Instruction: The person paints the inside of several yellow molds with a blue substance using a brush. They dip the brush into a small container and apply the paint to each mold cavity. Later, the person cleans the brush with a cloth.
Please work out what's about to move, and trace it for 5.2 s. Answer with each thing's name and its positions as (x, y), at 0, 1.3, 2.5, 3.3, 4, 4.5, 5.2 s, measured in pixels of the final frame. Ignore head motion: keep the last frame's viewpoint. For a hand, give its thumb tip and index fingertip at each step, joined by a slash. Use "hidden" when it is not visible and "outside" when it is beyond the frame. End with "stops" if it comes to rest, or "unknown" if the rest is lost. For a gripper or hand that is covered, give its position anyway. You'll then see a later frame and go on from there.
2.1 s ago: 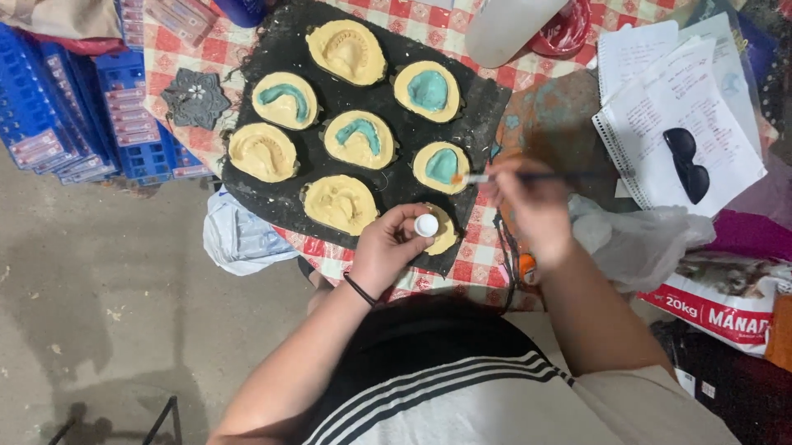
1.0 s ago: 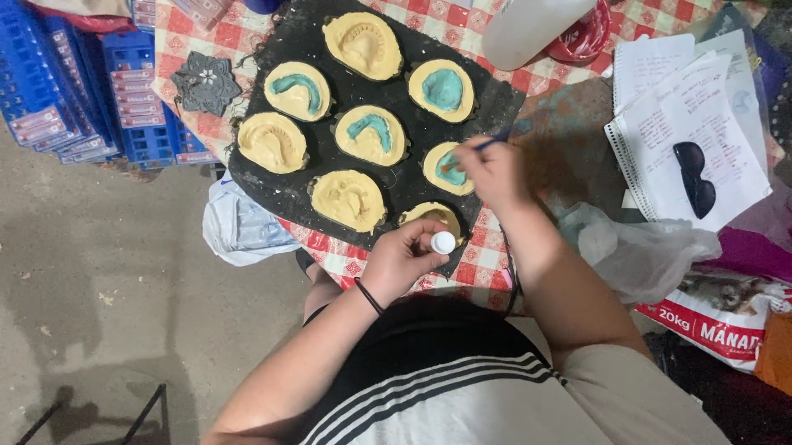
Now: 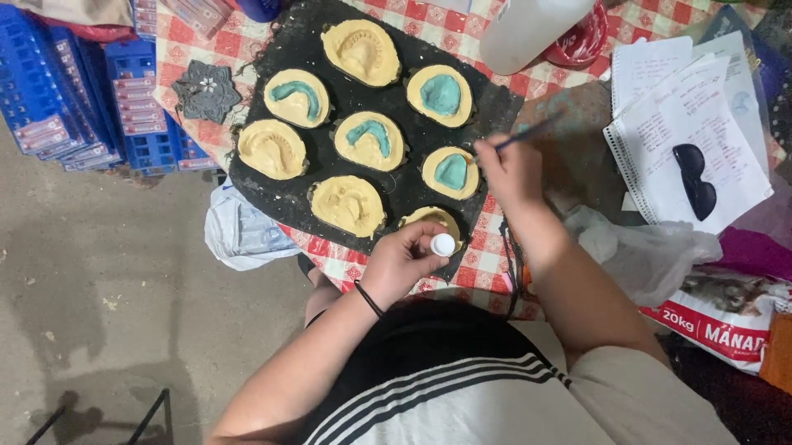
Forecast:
blue-handled paintbrush: (517, 137) (489, 160) (514, 155) (492, 221) (461, 215) (464, 229) (471, 241)
small white cap-like container: (443, 245) (447, 250) (439, 250) (388, 258) (385, 298) (375, 321) (384, 336)
left hand: (448, 260)/(445, 233) (450, 266)/(448, 239) (445, 265)/(441, 238) (397, 275)/(385, 247) (390, 316)/(388, 285) (378, 338)/(378, 308) (387, 354)/(389, 325)
right hand: (474, 145)/(478, 156) (460, 156)/(459, 169) (491, 148)/(487, 157) (456, 221)/(454, 219) (433, 220)/(434, 222) (429, 232)/(428, 235) (430, 236)/(425, 236)

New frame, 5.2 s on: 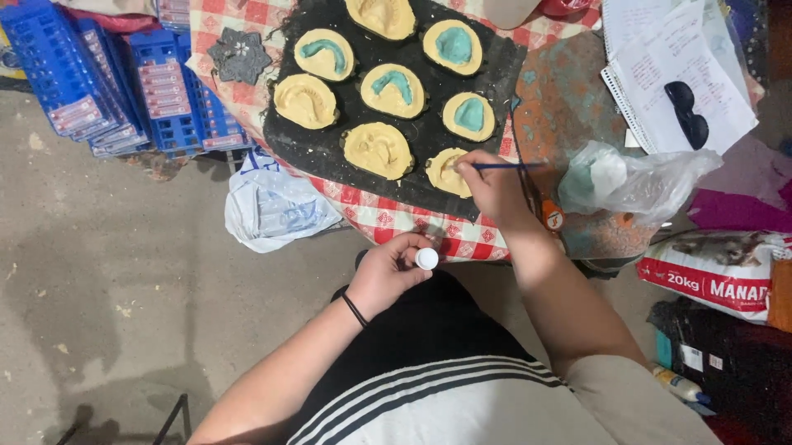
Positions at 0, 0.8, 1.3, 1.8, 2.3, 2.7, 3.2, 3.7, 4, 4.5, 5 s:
blue-handled paintbrush: (497, 166) (494, 172) (494, 156) (528, 151) (491, 179) (509, 162) (471, 141) (472, 142) (469, 139) (481, 138) (513, 122)
small white cap-like container: (426, 258) (442, 248) stops
left hand: (430, 275)/(429, 248) (446, 264)/(445, 239) (447, 265)/(445, 240) (442, 264)/(441, 239) stops
right hand: (459, 166)/(454, 167) (467, 164)/(464, 162) (459, 159)/(456, 161) (501, 137)/(491, 144) (462, 165)/(463, 165) (476, 153)/(478, 157) (456, 149)/(469, 157) (458, 158)/(469, 166) (458, 158)/(472, 167) (462, 158)/(466, 166) (488, 137)/(485, 147)

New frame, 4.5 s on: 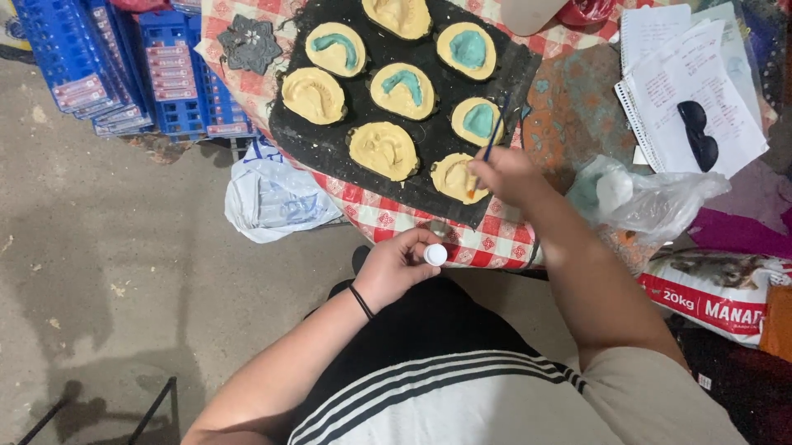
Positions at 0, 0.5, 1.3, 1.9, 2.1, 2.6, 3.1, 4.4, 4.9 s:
blue-handled paintbrush: (490, 146) (524, 132) (503, 137) (539, 151) (508, 164) (487, 167) (482, 185) (493, 236) (495, 190)
small white cap-like container: (434, 255) (438, 256) (437, 256) (435, 256) (438, 256) (433, 258) (434, 258) (437, 238) (432, 239)
left hand: (438, 272)/(438, 247) (439, 274)/(440, 248) (441, 274)/(440, 249) (439, 275)/(438, 249) (441, 274)/(441, 248) (436, 277)/(435, 251) (435, 276)/(437, 250) (443, 255)/(439, 226) (438, 256)/(433, 228)
right hand: (470, 164)/(472, 173) (497, 146)/(493, 155) (468, 146)/(465, 151) (501, 150)/(494, 154) (478, 164)/(476, 167) (461, 171)/(462, 169) (454, 183)/(453, 186) (458, 232)/(458, 240) (467, 185)/(467, 189)

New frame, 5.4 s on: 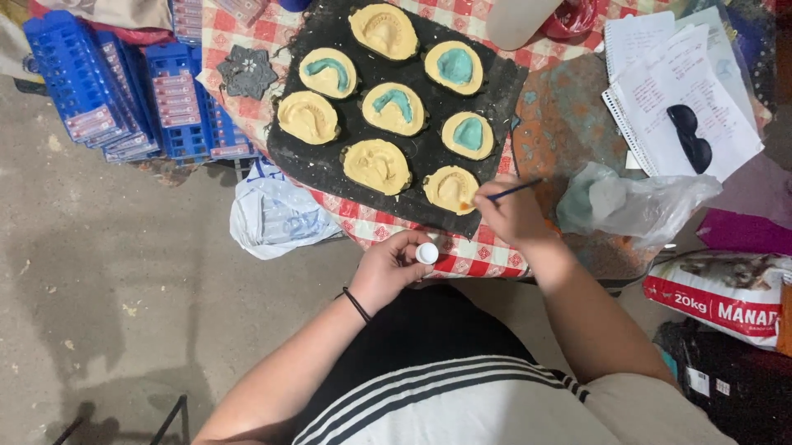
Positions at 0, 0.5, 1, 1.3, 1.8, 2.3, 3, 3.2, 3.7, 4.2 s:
blue-handled paintbrush: (504, 193) (517, 153) (462, 225) (428, 169) (380, 128) (384, 127) (384, 135) (390, 127) (405, 118) (400, 121)
small white cap-like container: (427, 253) (426, 258) (379, 249) (349, 258) (336, 257) (357, 242) (354, 247) (356, 248) (362, 246) (365, 242)
left hand: (430, 268)/(427, 243) (433, 274)/(428, 246) (385, 264)/(378, 235) (356, 273)/(345, 246) (344, 271)/(330, 247) (366, 257)/(352, 234) (366, 261)/(350, 239) (368, 261)/(353, 239) (373, 259)/(359, 238) (374, 256)/(362, 232)
right hand: (474, 198)/(473, 200) (486, 165)/(486, 172) (416, 223)/(409, 225) (395, 171)/(392, 174) (360, 141)/(360, 145) (359, 137)/(358, 138) (361, 147)/(361, 149) (364, 140)/(368, 144) (382, 130)/(388, 138) (385, 138)/(402, 148)

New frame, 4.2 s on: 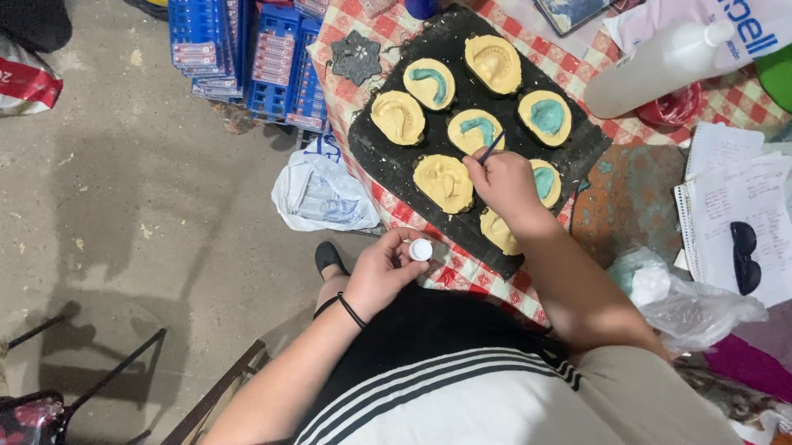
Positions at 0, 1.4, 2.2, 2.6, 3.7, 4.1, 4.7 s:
blue-handled paintbrush: (489, 150) (495, 229) (493, 206) (506, 129) (443, 55) (452, 53) (478, 50)
small white cap-like container: (421, 250) (427, 237) (421, 234) (409, 241) (409, 233) stops
left hand: (425, 266)/(420, 240) (434, 252)/(428, 226) (428, 248)/(421, 222) (418, 257)/(410, 231) (415, 248)/(411, 223) stops
right hand: (470, 160)/(480, 174) (447, 228)/(443, 237) (457, 215)/(445, 224) (483, 131)/(469, 140) (430, 61)/(425, 64) (439, 57)/(434, 61) (452, 63)/(449, 76)

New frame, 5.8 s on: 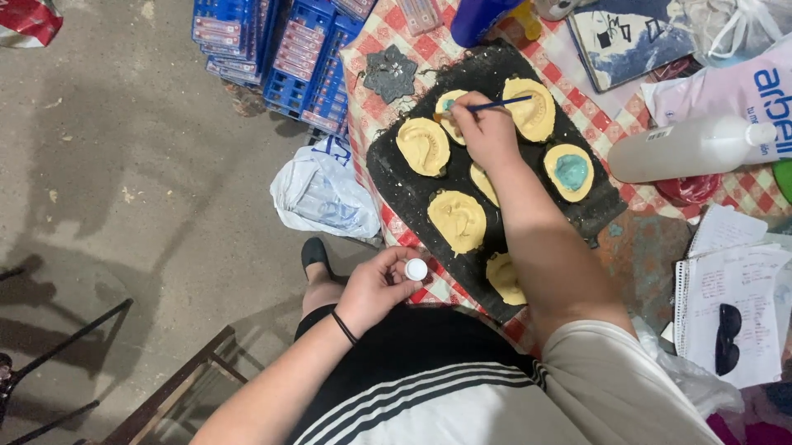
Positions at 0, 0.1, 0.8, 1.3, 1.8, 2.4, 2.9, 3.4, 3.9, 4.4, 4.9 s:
blue-handled paintbrush: (483, 106) (502, 95) (539, 135) (577, 79) (577, 92) (572, 96) (581, 97) (576, 101) (580, 102) (608, 144) (513, 270)
small white cap-like container: (416, 268) (414, 269) (413, 267) (414, 265) (418, 264) (419, 264) (419, 264) (419, 263) (419, 263) (419, 248) (433, 235)
left hand: (421, 286)/(417, 260) (420, 286)/(416, 260) (417, 283)/(414, 256) (420, 282)/(417, 255) (423, 281)/(419, 254) (424, 281)/(420, 255) (423, 280)/(420, 253) (423, 280)/(420, 253) (424, 280)/(422, 253) (426, 265)/(420, 237) (435, 250)/(436, 220)
right hand: (453, 110)/(451, 113) (472, 99)/(467, 104) (524, 124)/(512, 136) (552, 80)/(549, 82) (553, 87)/(547, 86) (544, 95)/(537, 94) (548, 94)/(539, 90) (553, 92)/(544, 88) (558, 90)/(557, 91) (557, 118)/(544, 129) (467, 252)/(463, 255)

